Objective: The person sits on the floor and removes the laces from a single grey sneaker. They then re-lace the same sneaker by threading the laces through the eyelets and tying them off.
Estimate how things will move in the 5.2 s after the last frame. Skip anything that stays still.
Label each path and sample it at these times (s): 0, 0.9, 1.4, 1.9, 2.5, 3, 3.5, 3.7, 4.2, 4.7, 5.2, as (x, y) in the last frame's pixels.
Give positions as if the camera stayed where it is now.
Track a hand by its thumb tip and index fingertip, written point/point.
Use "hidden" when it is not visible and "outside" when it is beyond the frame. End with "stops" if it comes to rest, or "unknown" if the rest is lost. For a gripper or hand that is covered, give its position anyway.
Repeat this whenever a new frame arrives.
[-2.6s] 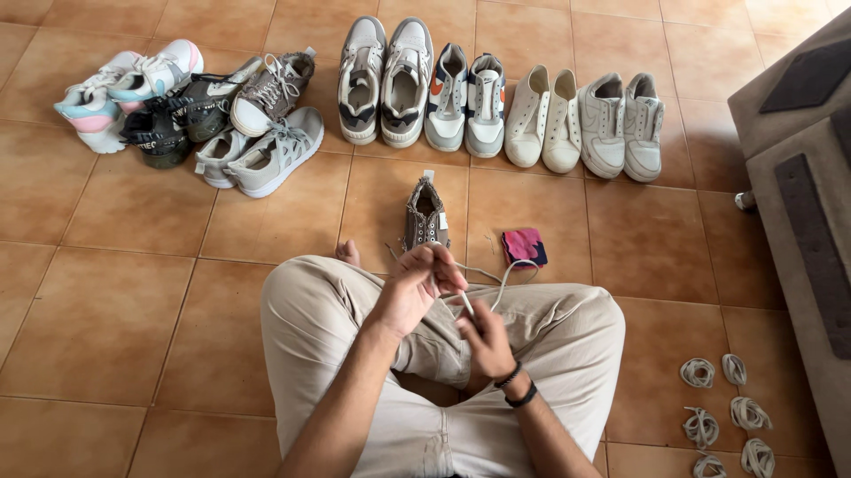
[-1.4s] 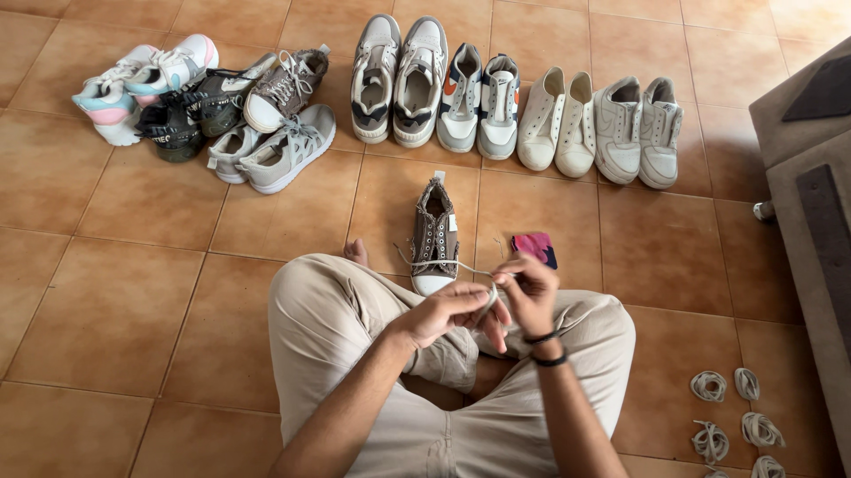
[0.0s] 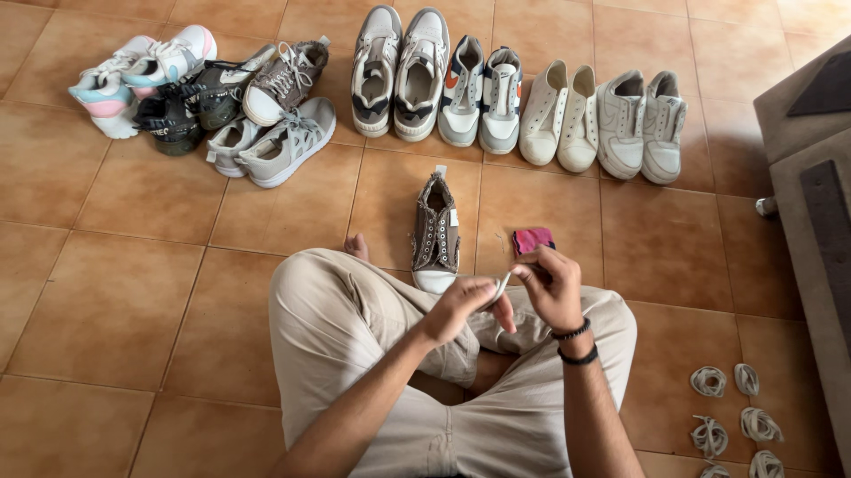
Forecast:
off-white shoelace: (496, 291) (471, 264) (492, 287) (451, 257) (467, 260) (465, 261) (464, 257) (467, 259) (466, 260) (470, 261) (460, 260)
left hand: (493, 285)/(507, 313) (455, 235)/(480, 255) (488, 283)/(496, 309) (430, 231)/(453, 243) (455, 256)/(485, 254) (461, 263)/(480, 248) (464, 262)/(477, 237) (465, 262)/(483, 240) (463, 260)/(484, 243) (456, 256)/(489, 250) (458, 259)/(479, 245)
right hand: (514, 267)/(519, 265) (475, 298)/(477, 300) (508, 262)/(512, 260) (474, 292)/(474, 286) (479, 278)/(487, 277) (480, 267)/(484, 267) (470, 275)/(475, 266) stops

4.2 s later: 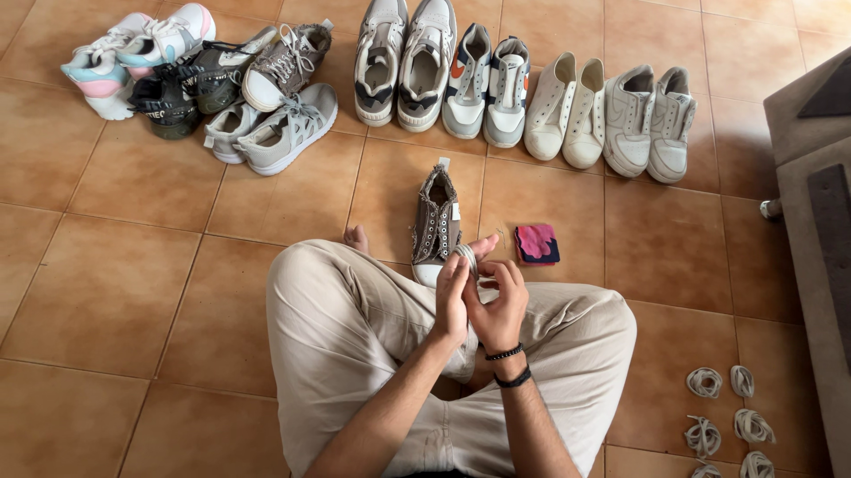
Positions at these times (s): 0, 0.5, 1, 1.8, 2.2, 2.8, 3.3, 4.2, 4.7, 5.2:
off-white shoelace: (467, 258) (471, 259) (461, 257) (462, 261) (462, 264) (470, 262) (489, 259) (601, 321) outside outside
left hand: (464, 258)/(486, 241) (457, 254)/(490, 248) (458, 256)/(480, 243) (455, 256)/(476, 246) (453, 254)/(476, 246) (471, 264)/(485, 252) (457, 239)/(504, 243) (574, 297)/(583, 292) outside/(689, 473) outside
right hand: (468, 274)/(478, 267) (473, 280)/(482, 269) (469, 275)/(480, 264) (468, 284)/(477, 275) (471, 292)/(468, 285) (483, 281)/(487, 276) (498, 278)/(502, 267) (620, 332)/(626, 330) outside outside

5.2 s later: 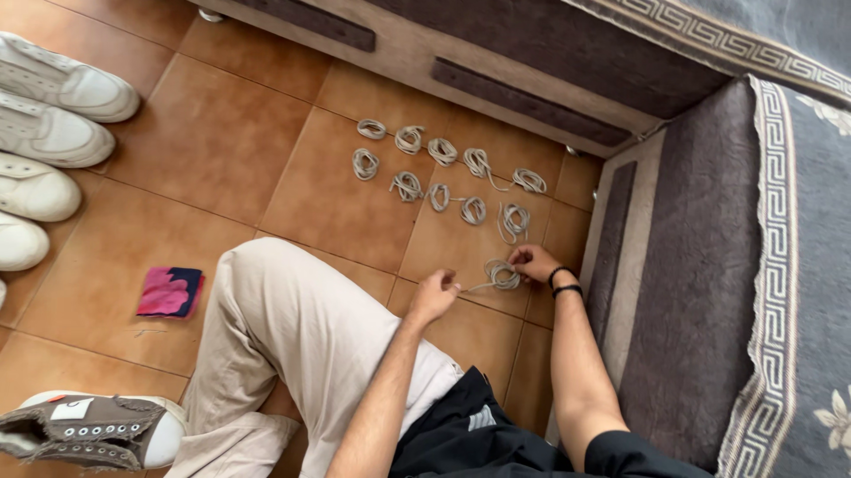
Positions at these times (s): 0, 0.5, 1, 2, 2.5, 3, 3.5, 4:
grey canvas sneaker with white toe cap: (90, 430) (90, 430) (90, 430) (103, 441) outside outside outside outside
pink and navy cloth: (169, 292) (169, 292) (169, 292) (171, 330) (136, 341) (163, 419) outside outside
left hand: (457, 286)/(451, 272) (449, 281)/(452, 270) (82, 433)/(83, 418) (54, 439)/(30, 459) outside outside outside outside
right hand: (507, 267)/(507, 264) (519, 248)/(512, 243) (214, 319)/(207, 321) (154, 359)/(128, 358) (82, 399)/(68, 383) outside outside outside

